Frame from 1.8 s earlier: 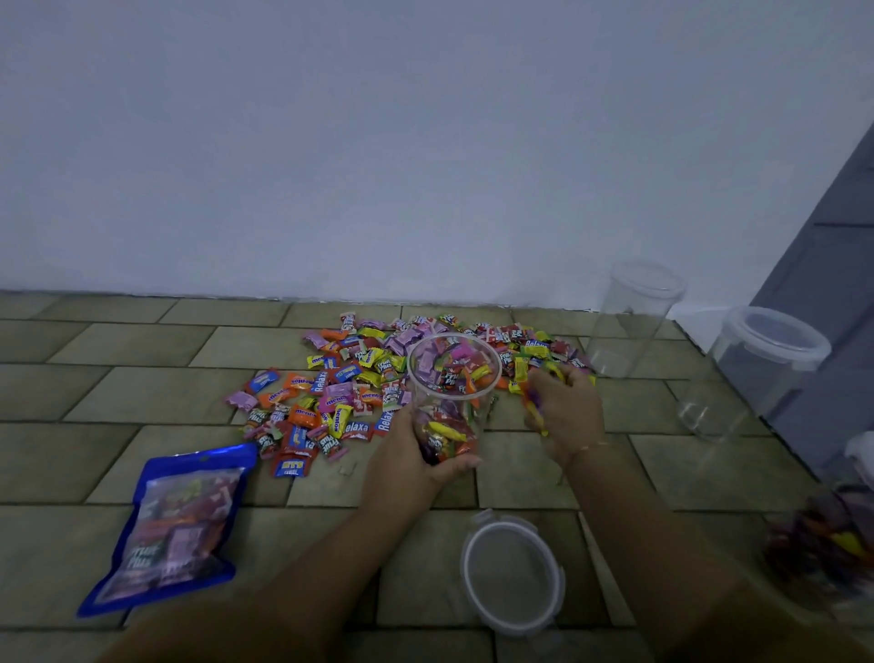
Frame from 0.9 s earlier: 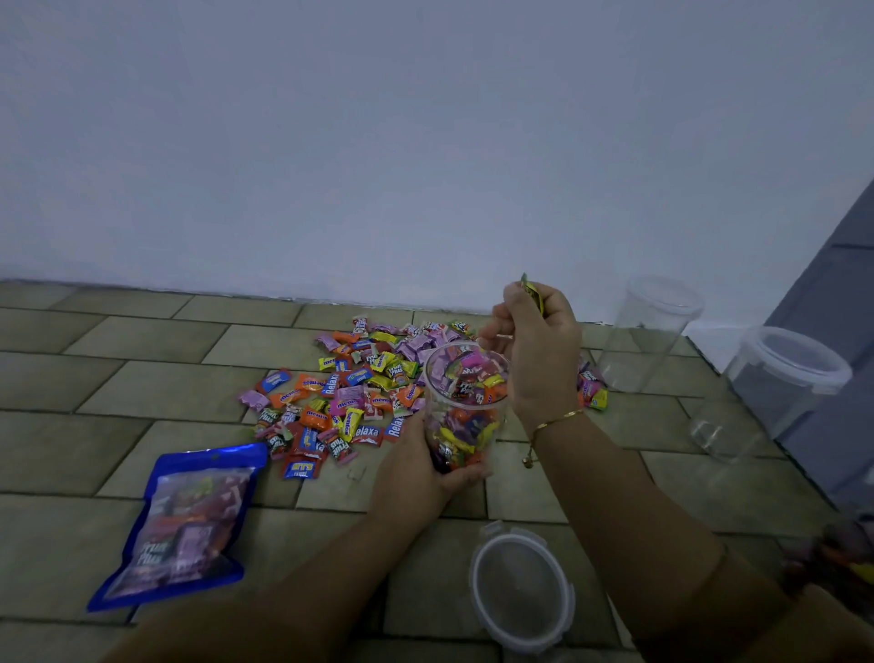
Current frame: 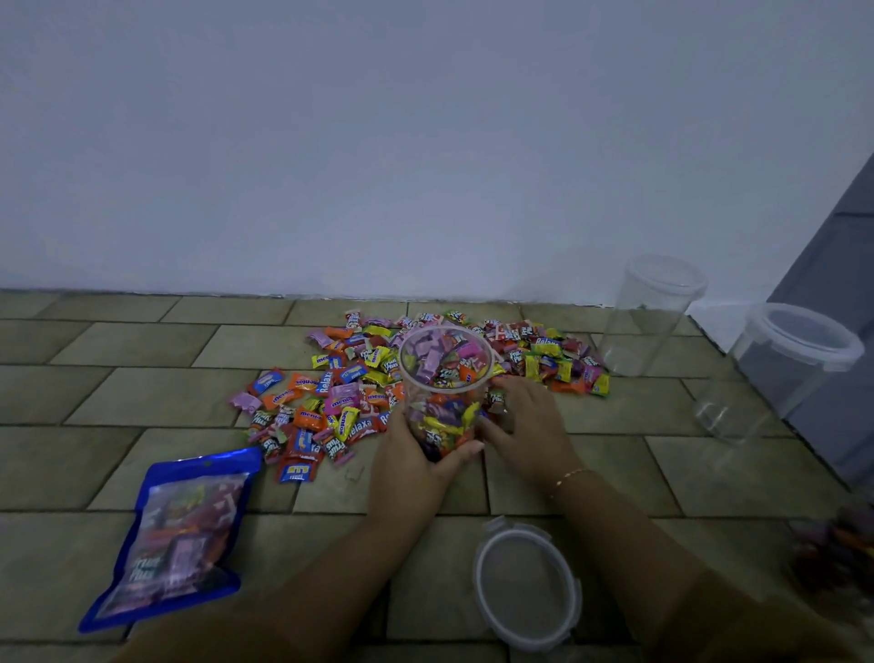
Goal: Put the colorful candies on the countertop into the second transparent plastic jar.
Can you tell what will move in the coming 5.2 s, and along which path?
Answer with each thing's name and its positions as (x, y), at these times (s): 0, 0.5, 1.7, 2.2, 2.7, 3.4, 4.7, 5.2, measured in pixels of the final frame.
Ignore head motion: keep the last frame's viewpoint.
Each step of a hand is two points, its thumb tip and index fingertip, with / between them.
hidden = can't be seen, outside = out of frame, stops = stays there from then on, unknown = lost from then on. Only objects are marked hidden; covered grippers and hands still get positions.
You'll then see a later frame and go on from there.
handful of wrapped candies: (497, 403) (490, 390) (503, 311) (472, 324) hidden hidden hidden hidden
handful of wrapped candies: hidden hidden hidden hidden hidden hidden (554, 367) (517, 316)
right hand: (477, 416)/(491, 385) (461, 409)/(466, 390) (493, 318)/(496, 308) (468, 279)/(459, 310) (516, 309)/(498, 335) (479, 406)/(495, 367) (559, 341)/(568, 348) (518, 290)/(511, 286)

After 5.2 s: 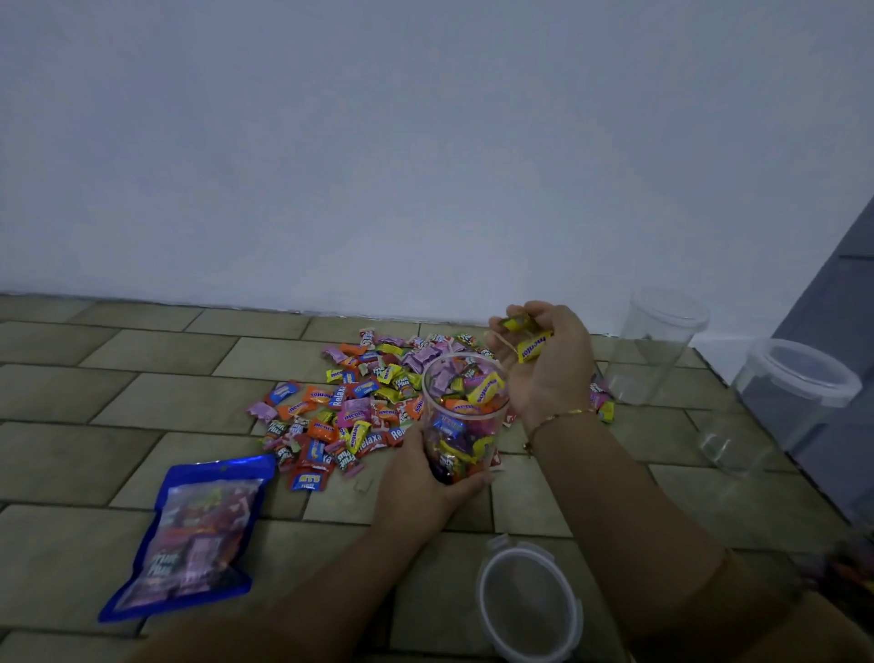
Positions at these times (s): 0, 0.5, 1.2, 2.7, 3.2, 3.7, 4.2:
handful of wrapped candies: hidden hidden (561, 395) (545, 362) (495, 347) hidden hidden
right hand: (527, 316)/(521, 312) (506, 298)/(488, 300) (554, 399)/(575, 383) (523, 349)/(531, 341) (491, 329)/(486, 321) (454, 351)/(446, 349) (481, 458)/(511, 402)

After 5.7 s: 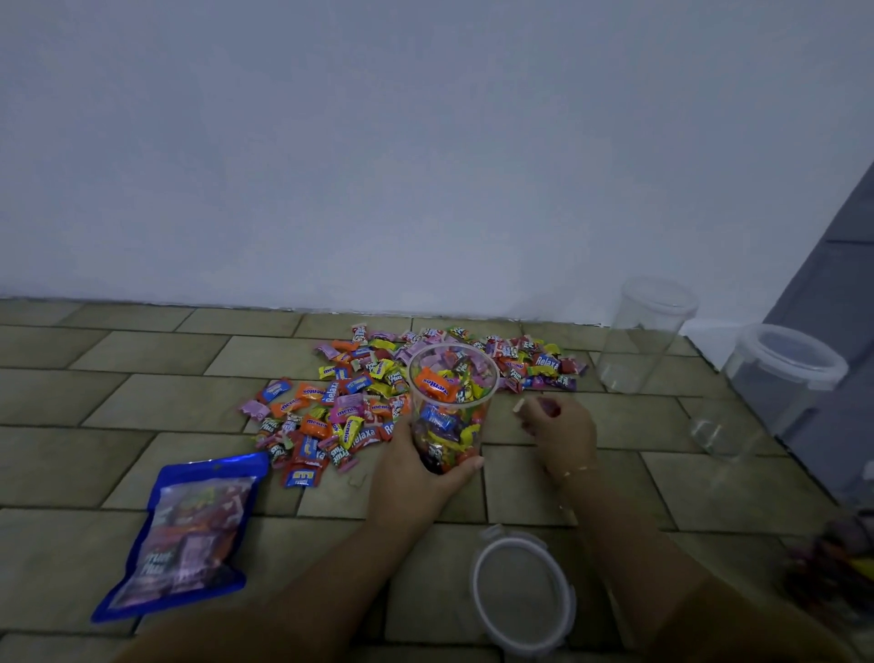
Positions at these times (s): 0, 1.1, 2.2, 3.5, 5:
handful of wrapped candies: (537, 409) (488, 338) hidden hidden hidden
orange wrapped candy: hidden (531, 469) (531, 469) (531, 469) (522, 410)
right hand: (527, 399)/(528, 408) (489, 294)/(484, 299) (484, 296)/(467, 312) (433, 382)/(437, 385) (514, 415)/(526, 375)

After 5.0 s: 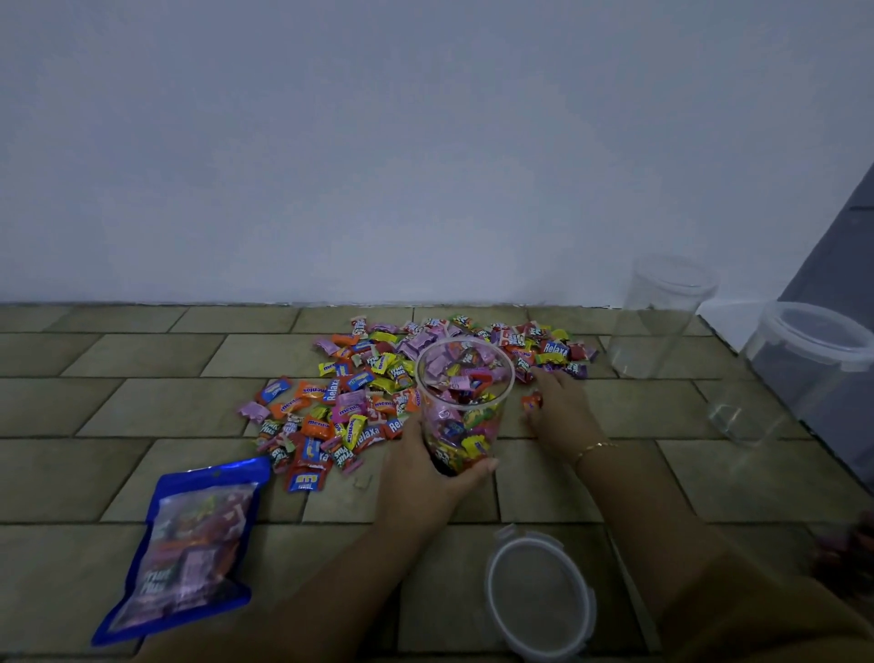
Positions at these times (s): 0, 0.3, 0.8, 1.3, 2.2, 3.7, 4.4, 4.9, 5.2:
handful of wrapped candies: hidden hidden (519, 407) (559, 393) (516, 332) hidden hidden hidden hidden
handful of wrapped candies: hidden hidden hidden hidden hidden hidden (545, 366) (551, 395) (569, 411)
right hand: (523, 406)/(534, 364) (496, 392)/(505, 356) (511, 411)/(520, 406) (537, 399)/(543, 393) (504, 311)/(507, 312) (553, 391)/(549, 380) (524, 376)/(544, 354) (558, 403)/(550, 399) (569, 399)/(572, 392)

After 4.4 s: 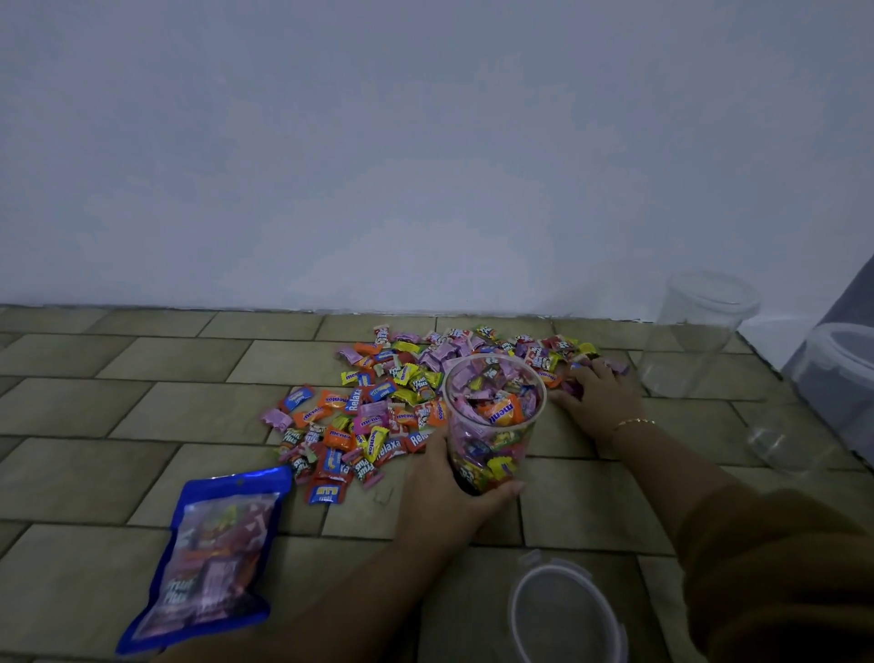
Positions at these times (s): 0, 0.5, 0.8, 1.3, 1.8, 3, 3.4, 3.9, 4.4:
handful of wrapped candies: (571, 381) (578, 412) (598, 432) (550, 341) (534, 361) hidden hidden hidden hidden
handful of wrapped candies: hidden hidden hidden hidden hidden hidden (543, 407) (564, 382) (520, 329)
right hand: (549, 392)/(570, 369) (585, 421)/(577, 416) (597, 419)/(601, 412) (554, 297)/(553, 308) (531, 316)/(522, 323) (506, 407)/(517, 364) (537, 416)/(538, 408) (553, 349)/(561, 344) (520, 313)/(526, 309)

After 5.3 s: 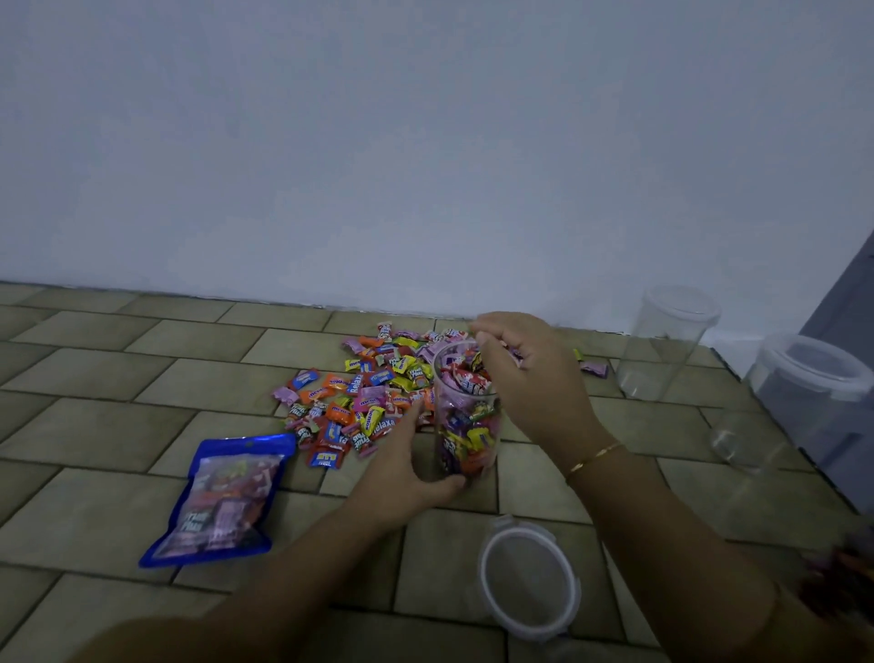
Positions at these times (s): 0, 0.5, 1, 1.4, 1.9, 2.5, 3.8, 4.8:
handful of wrapped candies: hidden hidden hidden (376, 448) (377, 464) (486, 329) hidden hidden
handful of wrapped candies: hidden hidden hidden (364, 442) (362, 452) (419, 340) hidden hidden
orange wrapped candy: hidden hidden hidden hidden hidden (399, 469) (409, 457) (469, 363)
yellow wrapped candy: hidden hidden hidden hidden hidden hidden (503, 487) (486, 354)
left hand: (470, 479)/(423, 392) (366, 457)/(356, 407) (354, 459)/(363, 414) (364, 455)/(376, 423) (361, 464)/(369, 456) (423, 329)/(423, 314) (409, 458)/(411, 437) (459, 358)/(467, 329)
right hand: (483, 334)/(468, 330) (377, 421)/(367, 389) (362, 453)/(363, 413) (388, 448)/(377, 435) (397, 469)/(385, 476) (477, 334)/(481, 333) (488, 483)/(512, 467) (482, 359)/(482, 327)

